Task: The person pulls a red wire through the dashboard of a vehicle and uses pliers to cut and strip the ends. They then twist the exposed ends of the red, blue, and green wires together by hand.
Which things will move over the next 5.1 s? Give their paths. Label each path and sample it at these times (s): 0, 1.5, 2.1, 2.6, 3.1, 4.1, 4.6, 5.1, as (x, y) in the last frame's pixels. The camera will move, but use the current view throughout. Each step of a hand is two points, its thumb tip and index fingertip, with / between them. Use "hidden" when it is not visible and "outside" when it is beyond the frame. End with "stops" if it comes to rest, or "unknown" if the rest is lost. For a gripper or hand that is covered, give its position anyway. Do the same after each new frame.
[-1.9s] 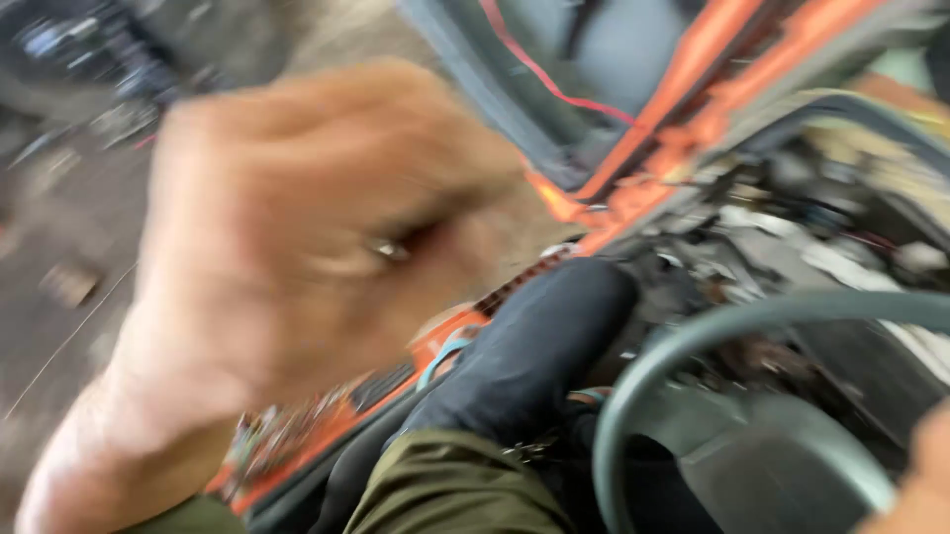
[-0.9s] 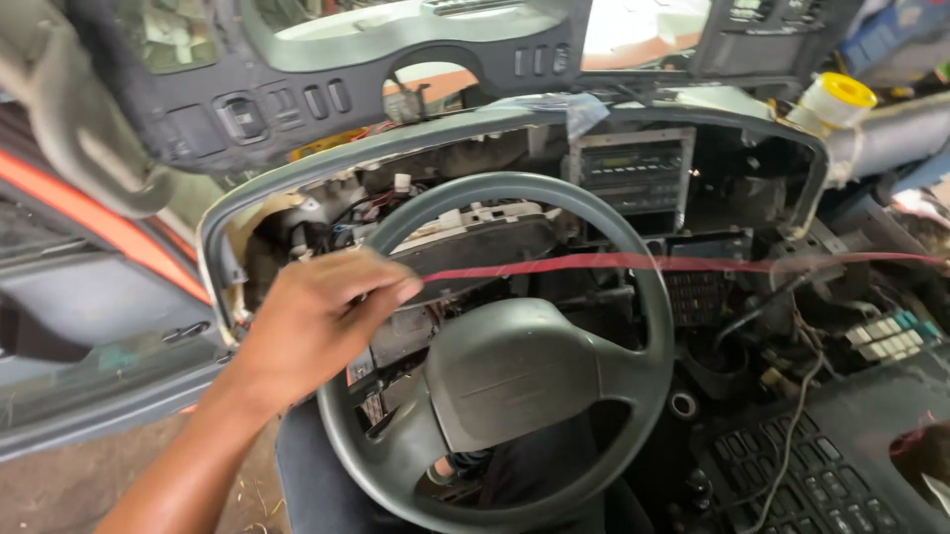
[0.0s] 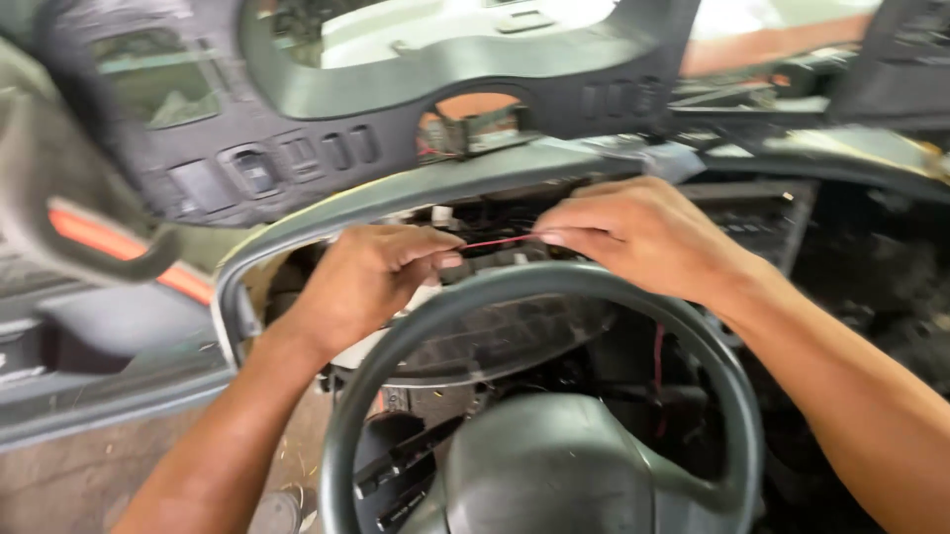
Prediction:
red wire: (502, 240) (564, 209) (464, 230) (445, 221) (475, 228) (598, 230) (630, 221) (633, 224)
left hand: (428, 265)/(448, 242) (418, 234)/(418, 225) (404, 219)/(400, 208) (416, 227)/(409, 234) (425, 251)/(427, 243) (429, 234)/(425, 232) (436, 241)/(431, 238) (441, 240)/(433, 238)
right hand: (557, 236)/(547, 222) (609, 223)/(602, 224) (494, 225)/(497, 226) (475, 223)/(477, 218) (481, 225)/(483, 224) (707, 273)/(703, 276) (682, 253)/(673, 264) (667, 265)/(661, 274)

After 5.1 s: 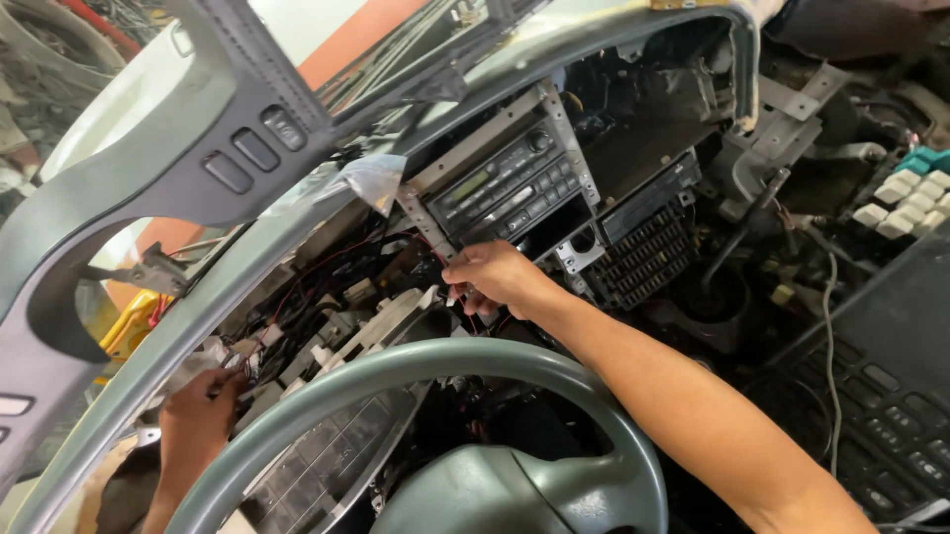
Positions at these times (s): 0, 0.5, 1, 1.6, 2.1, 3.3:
red wire: (408, 237) (419, 251) (430, 257) (428, 249) (424, 241) outside
left hand: (239, 377)/(237, 375) (235, 384)/(232, 381) (236, 374)/(224, 366) (245, 371)/(235, 368) (259, 353)/(258, 350) outside
right hand: (446, 273)/(450, 281) (444, 289)/(442, 290) (450, 285)/(449, 294) (453, 283)/(457, 289) (486, 282)/(482, 268) outside

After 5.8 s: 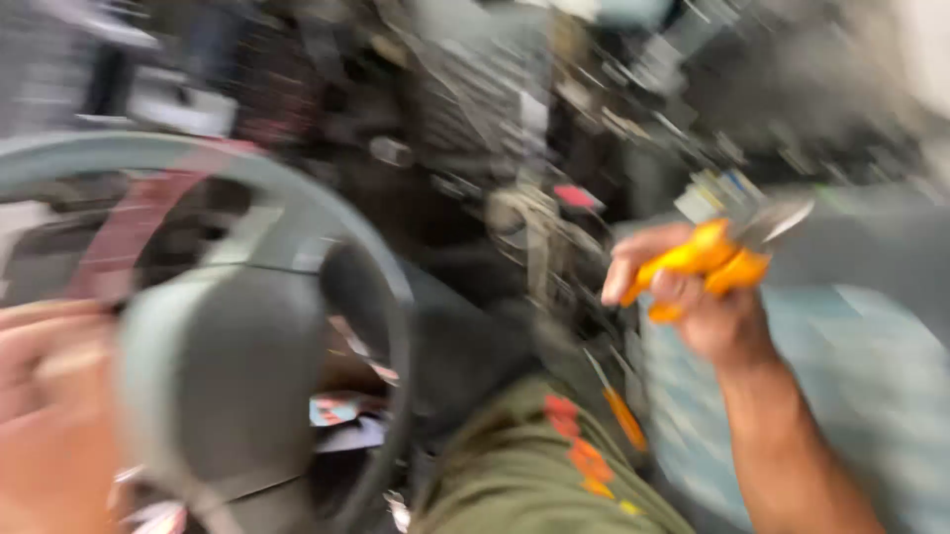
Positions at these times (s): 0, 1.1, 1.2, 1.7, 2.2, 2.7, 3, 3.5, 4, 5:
red wire: (126, 230) (49, 356) (44, 360) (49, 390) (59, 378) (183, 389) outside (240, 486) (323, 474) (357, 499)
orange-handled pliers: (715, 258) (349, 282) (349, 283) (391, 327) hidden hidden hidden hidden hidden hidden
left hand: (157, 348)/(141, 337) (259, 299)/(238, 290) (254, 303)/(227, 291) (300, 384)/(322, 334) (289, 324)/(289, 283) (342, 395)/(350, 358) (323, 510)/(323, 464) (330, 507)/(317, 477) (257, 479)/(253, 456) (264, 470)/(271, 457)
right hand: (657, 294)/(621, 264) (331, 304)/(322, 264) (330, 305)/(321, 267) (361, 357)/(362, 323) (452, 371)/(446, 345) (473, 319)/(448, 297) (381, 385)/(363, 387) (447, 306)/(437, 292) (328, 429)/(313, 415) (327, 419)/(313, 434)

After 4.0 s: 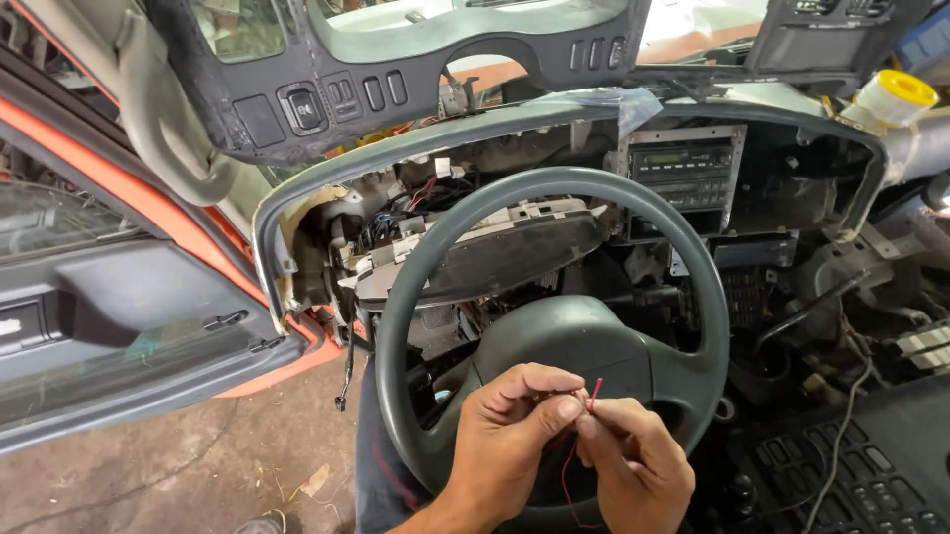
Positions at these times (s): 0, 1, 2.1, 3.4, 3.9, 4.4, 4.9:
red wire: (576, 445) (576, 486) (561, 467) (474, 377) (465, 374) (437, 364) (499, 390)
left hand: (570, 403)/(577, 388) (573, 403)/(580, 401) (564, 402)/(575, 398) (216, 300)/(227, 300) (205, 331)/(215, 332) (177, 310)/(186, 310) (217, 365)/(184, 358)
right hand: (584, 421)/(594, 405) (593, 417)/(572, 412) (587, 417)/(570, 404) (636, 391)/(638, 396) (652, 377)/(660, 380) (619, 403)/(613, 394) (579, 399)/(580, 388)

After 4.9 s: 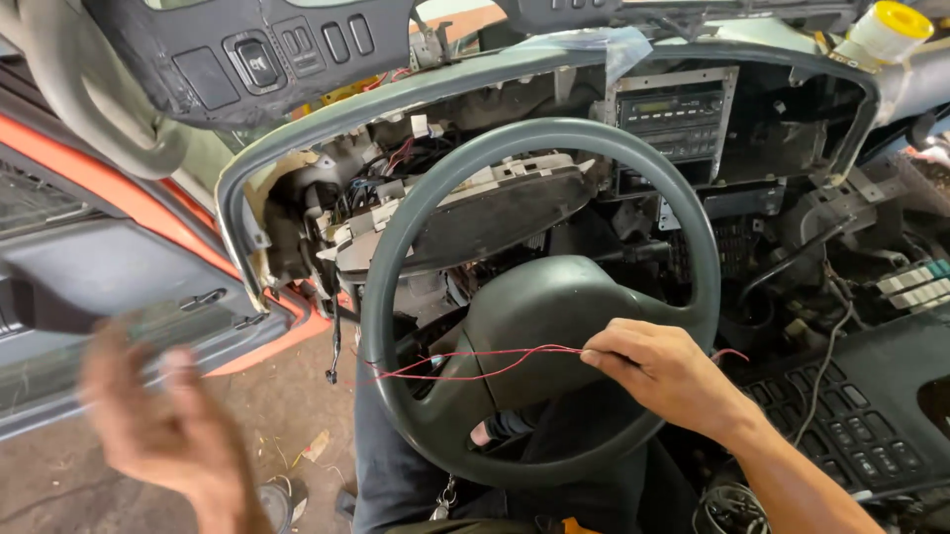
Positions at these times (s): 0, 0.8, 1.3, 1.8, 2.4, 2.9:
red wire: (505, 356) (574, 408) (549, 325) (569, 326) (617, 382) (619, 398)
orange-handled pliers: (576, 527) (576, 527) hidden hidden (601, 450) (609, 465)
left hand: (199, 349)/(160, 344) (556, 414)/(565, 412) (512, 346)/(516, 358) (525, 349)/(534, 357) (576, 398)/(572, 410) (588, 408)/(570, 417)
right hand: (589, 360)/(590, 349) (590, 418)/(595, 408) unknown

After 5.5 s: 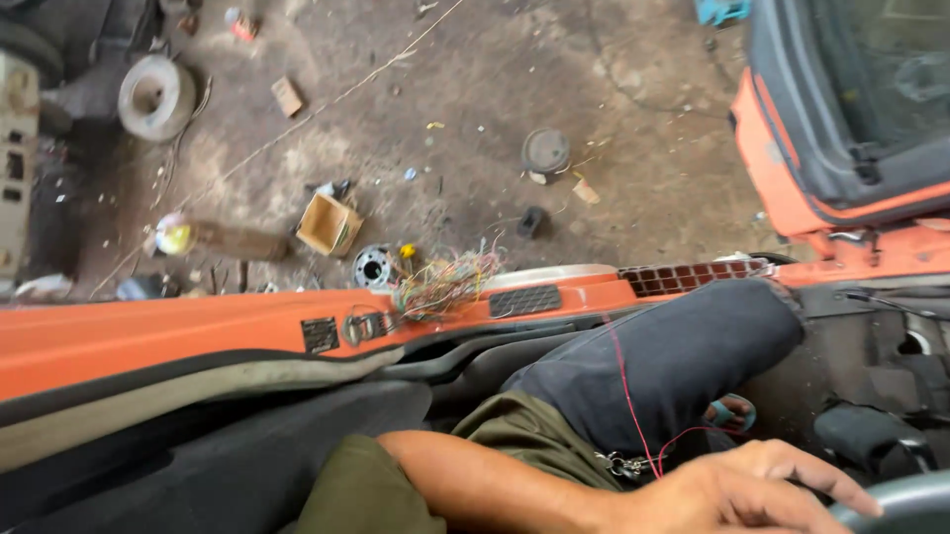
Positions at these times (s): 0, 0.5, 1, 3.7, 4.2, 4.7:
red wire: (646, 442) (742, 497) outside hidden hidden (768, 479)
thin dark wire: hidden hidden hidden hidden (402, 268) (438, 221)
left hand: outside (754, 365)/(783, 383) (809, 475)/(821, 486) (393, 273)/(393, 272) (396, 249)/(396, 254) (459, 171)/(468, 172)

